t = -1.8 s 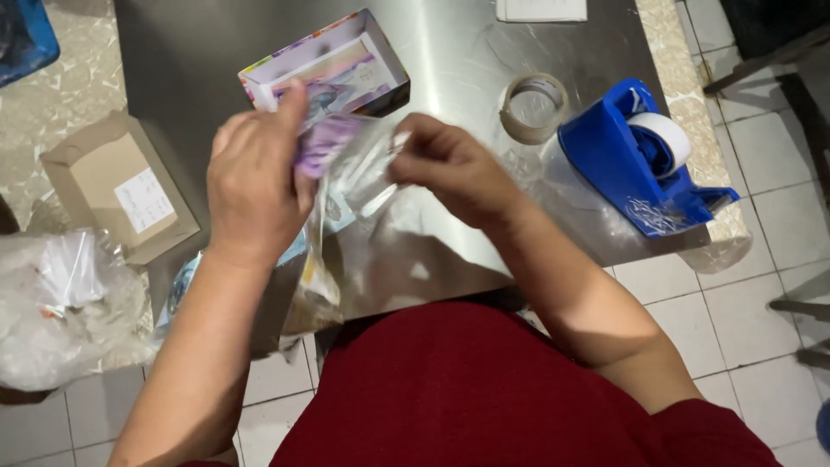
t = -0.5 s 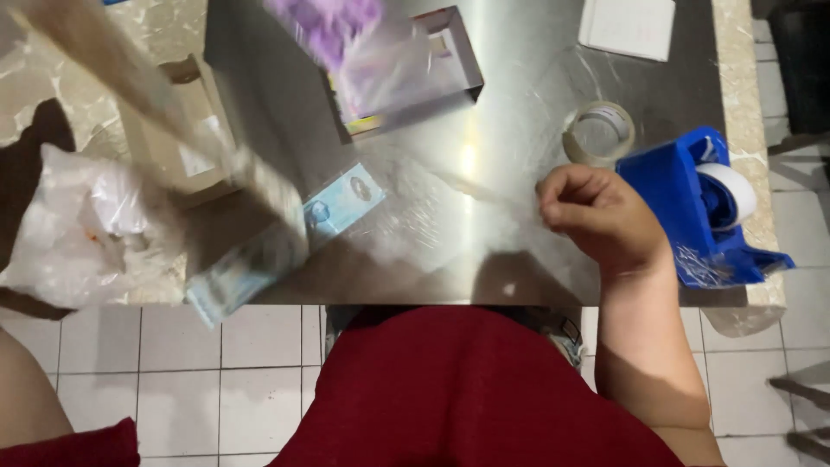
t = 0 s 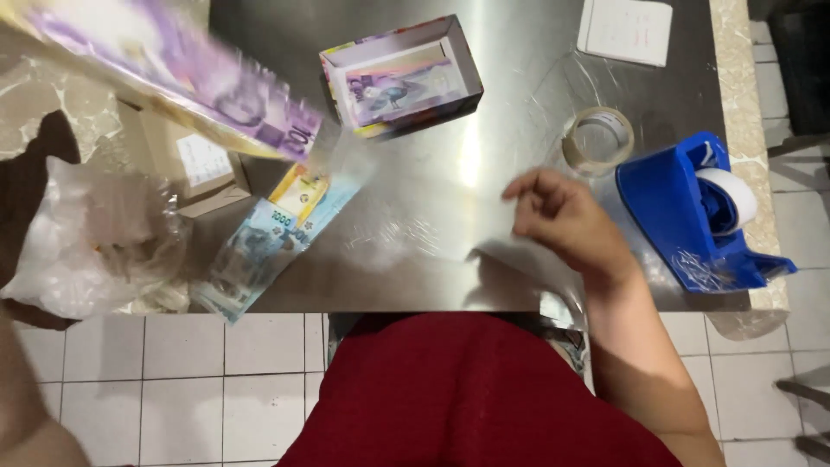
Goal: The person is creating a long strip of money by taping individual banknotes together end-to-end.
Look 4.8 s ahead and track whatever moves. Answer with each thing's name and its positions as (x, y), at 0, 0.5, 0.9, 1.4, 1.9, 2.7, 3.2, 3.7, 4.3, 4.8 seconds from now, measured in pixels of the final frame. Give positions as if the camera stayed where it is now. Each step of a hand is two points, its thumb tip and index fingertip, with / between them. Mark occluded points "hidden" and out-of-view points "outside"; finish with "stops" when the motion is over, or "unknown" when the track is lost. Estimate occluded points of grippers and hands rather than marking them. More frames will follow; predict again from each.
long strip of banknotes in clear plastic: (240, 110) (220, 177) (231, 192) (250, 193) (246, 191) (229, 193) (231, 199) (247, 194) (260, 196) (246, 195)
purple 100-peso banknote: (399, 86) (399, 86) (399, 86) (399, 86) (399, 86) (394, 89) (392, 84) (488, 121) (486, 145) (491, 148)
right hand: (510, 223)/(512, 197) (528, 239)/(532, 243) (518, 240)/(522, 244) (499, 255)/(500, 249) (486, 172)/(487, 172) (427, 75)/(423, 68) (436, 78)/(433, 79) (479, 159)/(492, 155) (474, 184)/(486, 179) (479, 185)/(490, 180)

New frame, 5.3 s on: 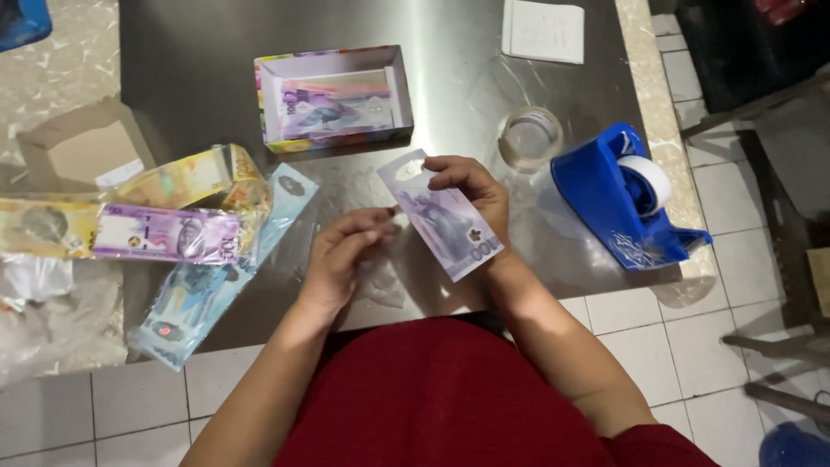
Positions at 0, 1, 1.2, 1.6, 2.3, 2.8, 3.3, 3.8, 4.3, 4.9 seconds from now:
long strip of banknotes in clear plastic: (179, 235) (178, 231) (178, 231) (178, 231) (168, 227) (177, 223) (194, 222) stops
purple 100-peso banknote: (440, 215) (407, 165) (405, 165) (402, 164) (405, 155) (427, 176) (502, 151) (517, 149) (511, 153) (490, 157)
left hand: (376, 230)/(382, 231) (392, 236)/(392, 228) (392, 232)/(391, 224) (392, 232)/(393, 226) (403, 222)/(398, 211) (401, 228)/(400, 220) (408, 196)/(413, 195) (413, 197)/(414, 193) (427, 210)/(415, 194) (420, 204)/(419, 204)
right hand: (421, 195)/(434, 186) (409, 202)/(413, 193) (405, 204)/(409, 188) (405, 212)/(409, 199) (413, 204)/(421, 197) (418, 194)/(428, 190) (486, 167)/(490, 174) (501, 167)/(504, 175) (495, 166)/(499, 176) (477, 171)/(481, 178)

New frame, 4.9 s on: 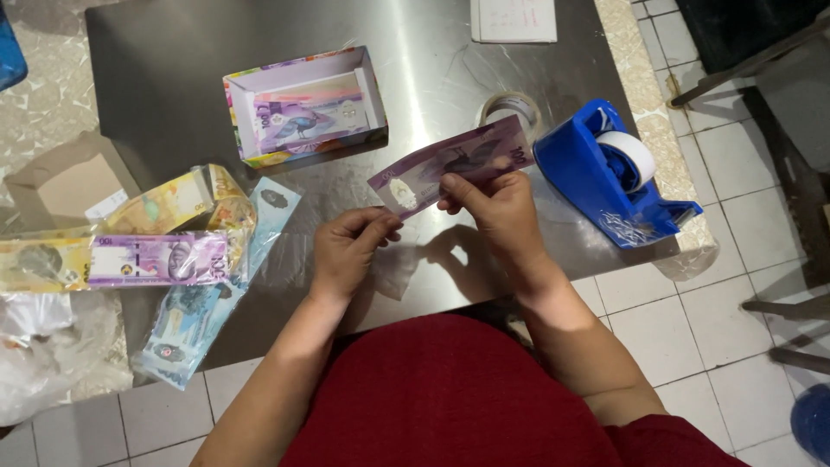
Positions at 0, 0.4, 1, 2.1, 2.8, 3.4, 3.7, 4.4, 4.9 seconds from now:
purple 100-peso banknote: (451, 166) (453, 178) (452, 191) (455, 185) (474, 194) (478, 200) (468, 217) (480, 213) (491, 208)
left hand: (395, 215)/(394, 215) (388, 214)/(385, 211) (392, 214)/(387, 207) (416, 218)/(409, 207) (443, 214)/(435, 182) (462, 229)/(457, 184) (468, 227)/(467, 182) (446, 234)/(453, 194) (449, 218)/(462, 181)
right hand: (444, 179)/(450, 185) (443, 187)/(452, 188) (445, 192)/(452, 186) (444, 196)/(456, 198) (522, 167)/(517, 154) (529, 179)/(529, 167) (511, 202)/(505, 193) (520, 202)/(519, 193) (545, 193)/(542, 182)

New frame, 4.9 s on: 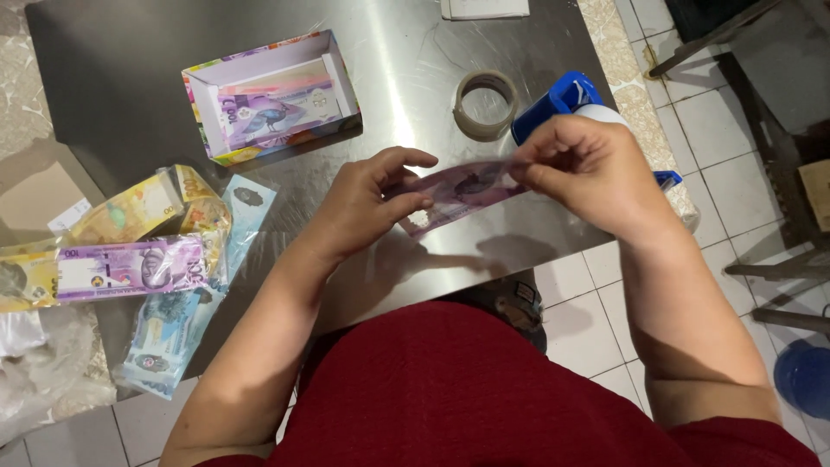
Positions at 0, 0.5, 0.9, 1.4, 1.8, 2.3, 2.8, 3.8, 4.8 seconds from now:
purple 100-peso banknote: (467, 191) (467, 199) (488, 205) (493, 234) (462, 249) (453, 245) (448, 245) (417, 253) (388, 257)
left hand: (425, 204)/(435, 164) (438, 199)/(450, 157) (458, 215)/(463, 184) (482, 247)/(501, 219) (495, 247)/(509, 203) (488, 242)/(493, 189) (482, 229)/(484, 183) (453, 226)/(454, 218) (360, 246)/(366, 235)
right hand: (520, 172)/(516, 160) (522, 191)/(518, 171) (548, 197)/(547, 177) (546, 232)/(549, 215) (504, 240)/(508, 221) (490, 233)/(483, 220) (472, 234)/(481, 228) (446, 247)/(454, 241) (434, 248)/(434, 223)

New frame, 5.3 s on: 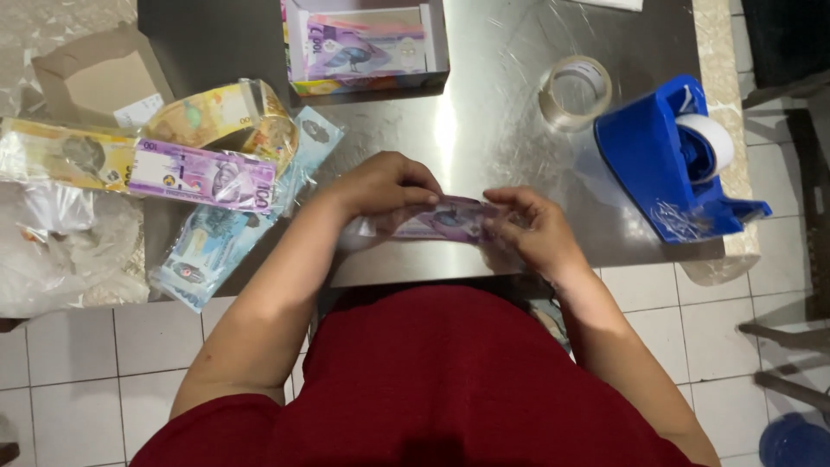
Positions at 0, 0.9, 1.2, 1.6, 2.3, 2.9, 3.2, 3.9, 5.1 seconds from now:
long strip of banknotes in clear plastic: (210, 175) (219, 172) (217, 171) (217, 175) (213, 175) (217, 175) (231, 174) (221, 172) (221, 170)
purple 100-peso banknote: (434, 221) (431, 220) (428, 218) (426, 216) (423, 218) (425, 211) (425, 213) (400, 210) (379, 211)
left hand: (437, 205)/(440, 199) (458, 206)/(460, 196) (482, 168)/(485, 159) (627, 287)/(691, 291) (528, 302)/(602, 290) (535, 386)/(655, 409) (391, 199)/(406, 185) (394, 186)/(399, 182) (404, 196)/(410, 188)
right hand: (488, 224)/(491, 196) (473, 224)/(471, 202) (466, 227)/(472, 213) (464, 230)/(472, 217) (460, 232)/(465, 217) (472, 219)/(476, 203) (467, 222)/(475, 207) (455, 217)/(462, 199) (429, 226)/(429, 215)

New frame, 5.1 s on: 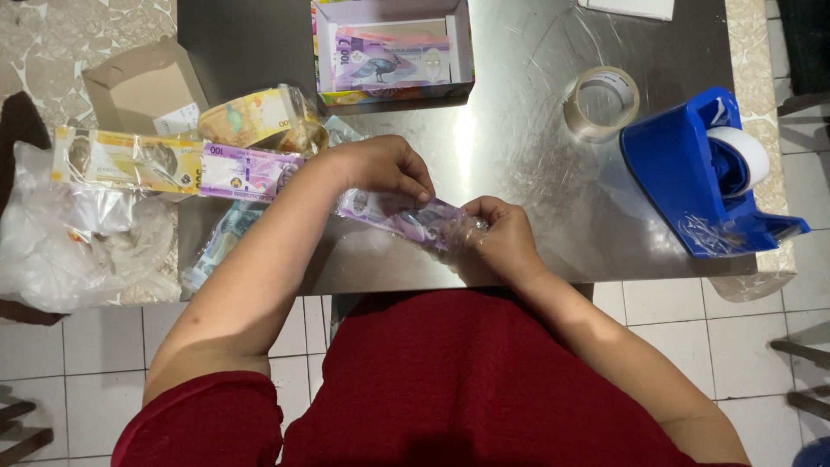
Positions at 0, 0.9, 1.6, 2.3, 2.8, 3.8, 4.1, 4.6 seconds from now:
long strip of banknotes in clear plastic: (253, 175) (248, 182) (282, 194) (320, 199) (323, 198) (309, 196) stops
purple 100-peso banknote: (402, 217) (406, 194) (445, 188) (476, 207) (471, 203) (471, 209) stops
left hand: (428, 202)/(433, 194) (405, 184)/(404, 180) (447, 178)/(436, 175) (481, 148)/(466, 128) (480, 149)/(481, 127) (471, 153)/(470, 158) (473, 161)/(480, 166) (462, 174)/(479, 166)
right hand: (452, 233)/(451, 221) (525, 176)/(525, 164) (477, 144)/(481, 141) (511, 154)/(523, 141) (502, 167)/(510, 147) (508, 170)/(505, 169) (509, 168)/(505, 170) (513, 184)/(513, 179)

